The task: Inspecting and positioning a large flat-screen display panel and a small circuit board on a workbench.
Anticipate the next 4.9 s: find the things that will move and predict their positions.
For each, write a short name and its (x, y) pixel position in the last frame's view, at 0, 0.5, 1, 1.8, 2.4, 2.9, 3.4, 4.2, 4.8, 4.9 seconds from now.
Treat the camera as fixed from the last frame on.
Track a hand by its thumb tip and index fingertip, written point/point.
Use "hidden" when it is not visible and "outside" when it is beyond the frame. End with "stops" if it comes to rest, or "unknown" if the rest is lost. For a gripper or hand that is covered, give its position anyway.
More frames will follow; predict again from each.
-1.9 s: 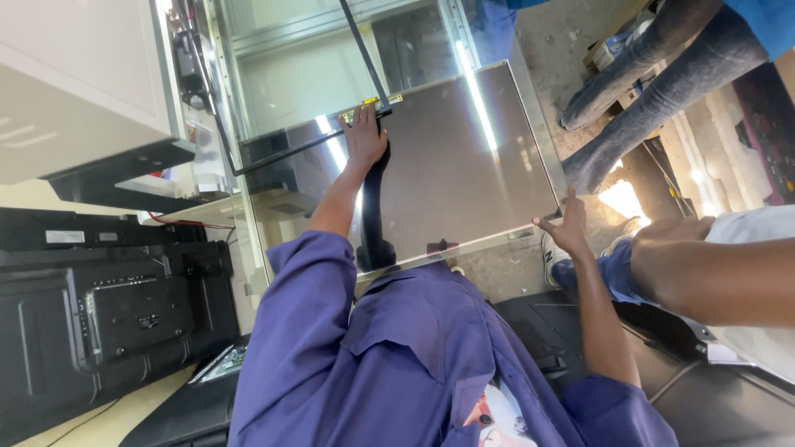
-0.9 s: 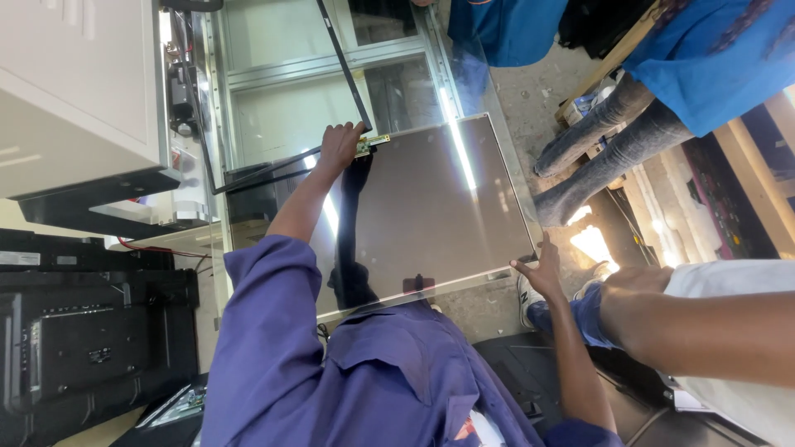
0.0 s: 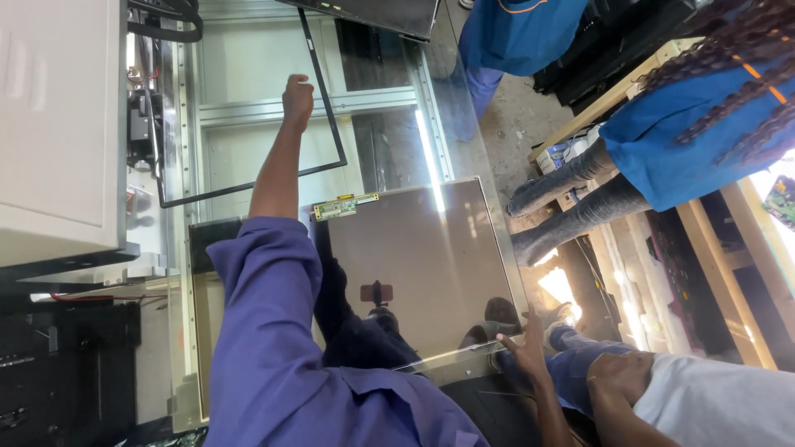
small green circuit board with white ribbon cable: hidden hidden (211, 124) (256, 133) (332, 320) (349, 327) stops
left hand: (307, 89)/(309, 79) (302, 50)/(304, 44) (267, 110)/(272, 98) (248, 154)/(242, 140) (310, 324)/(315, 316) (333, 344)/(329, 322) stops
right hand: (498, 334)/(530, 300) (497, 331)/(530, 295) (498, 326)/(530, 295) (501, 330)/(537, 297) (491, 331)/(525, 301) (516, 331)/(538, 309) (516, 332)/(538, 310) (507, 330)/(536, 307) (514, 329)/(536, 305) (515, 328)/(534, 305)

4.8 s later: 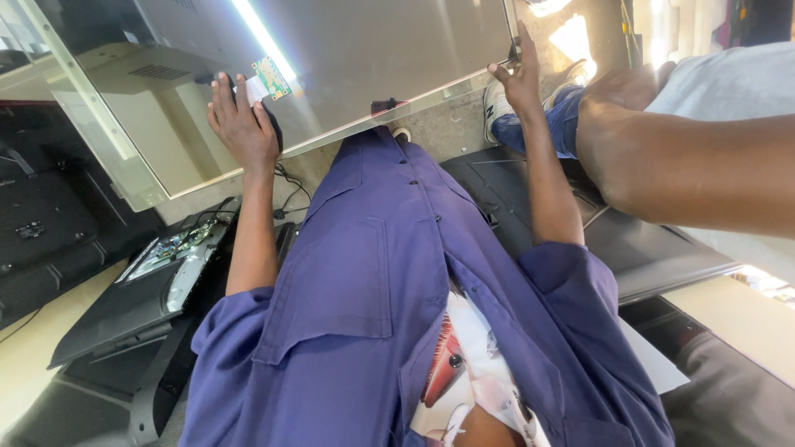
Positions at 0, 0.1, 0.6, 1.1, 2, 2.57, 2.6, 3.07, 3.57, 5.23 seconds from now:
small green circuit board with white ribbon cable: (270, 79) (269, 82) (268, 83) (270, 81) (257, 94) (237, 81) (239, 76) (304, 127) (328, 133) hidden
left hand: (254, 102)/(239, 74) (254, 103)/(239, 76) (253, 105)/(240, 79) (253, 104)/(241, 78) (251, 116)/(233, 92) (252, 89)/(251, 93) (252, 84)/(251, 87) (335, 152)/(321, 126) (345, 161)/(340, 138) unknown
right hand: (488, 59)/(520, 19) (490, 59)/(518, 20) (487, 62)/(510, 21) (483, 61)/(515, 22) (469, 69)/(515, 26) (476, 72)/(512, 26) (475, 73)/(511, 27) (475, 75)/(514, 30) (475, 79)/(514, 30) (472, 71)/(514, 16)

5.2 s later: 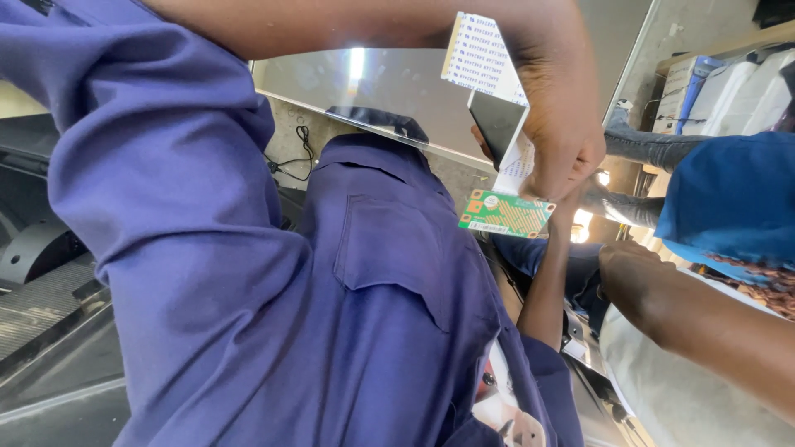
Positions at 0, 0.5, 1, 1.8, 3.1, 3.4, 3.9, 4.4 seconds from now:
right hand: (547, 171)/(598, 157) (547, 171)/(597, 156) (548, 172)/(593, 161) (556, 177)/(591, 168) (517, 184)/(544, 153) (503, 208)/(521, 180) (560, 180)/(607, 181) (561, 176)/(592, 165)

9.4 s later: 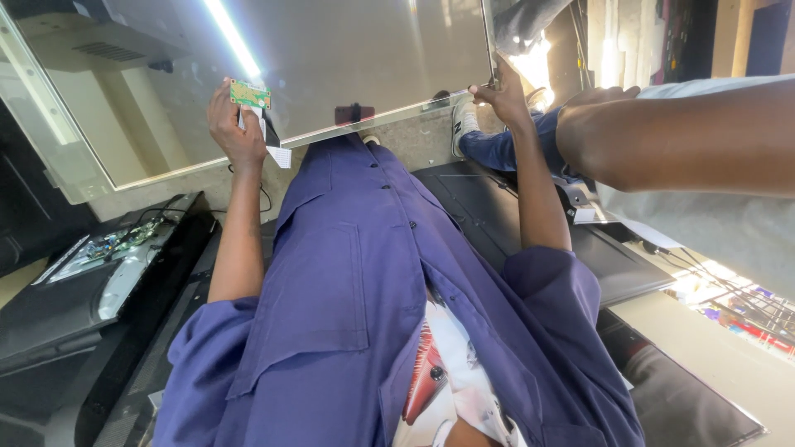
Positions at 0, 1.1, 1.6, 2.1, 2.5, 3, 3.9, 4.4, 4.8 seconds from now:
right hand: (469, 82)/(492, 48) (473, 84)/(494, 48) (475, 84)/(492, 50) (476, 82)/(491, 49) (477, 83)/(492, 51) (480, 81)/(490, 49) (479, 78)/(492, 48) (477, 80)/(486, 47) (485, 79)/(490, 47)

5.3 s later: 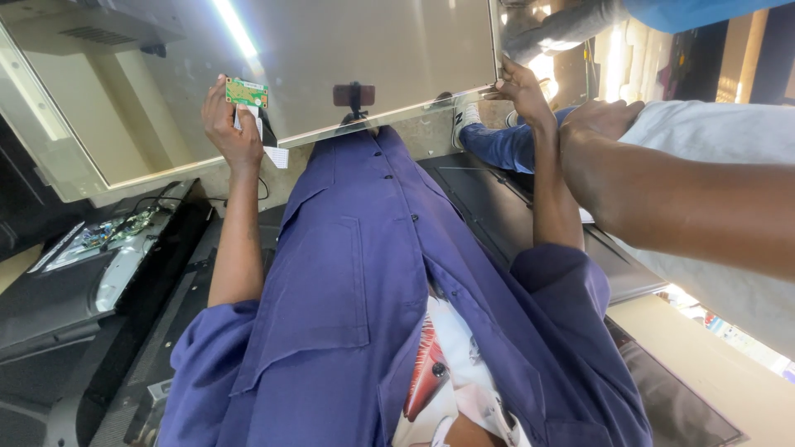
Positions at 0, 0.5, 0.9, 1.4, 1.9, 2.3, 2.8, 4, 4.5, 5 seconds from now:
right hand: (490, 83)/(491, 53) (489, 85)/(497, 51) (493, 81)/(493, 52) (494, 85)/(492, 53) (494, 86)/(497, 51) (492, 85)/(501, 51) (509, 103)/(509, 58) (463, 116)/(477, 80) (440, 116)/(456, 78) (425, 82)/(439, 36)

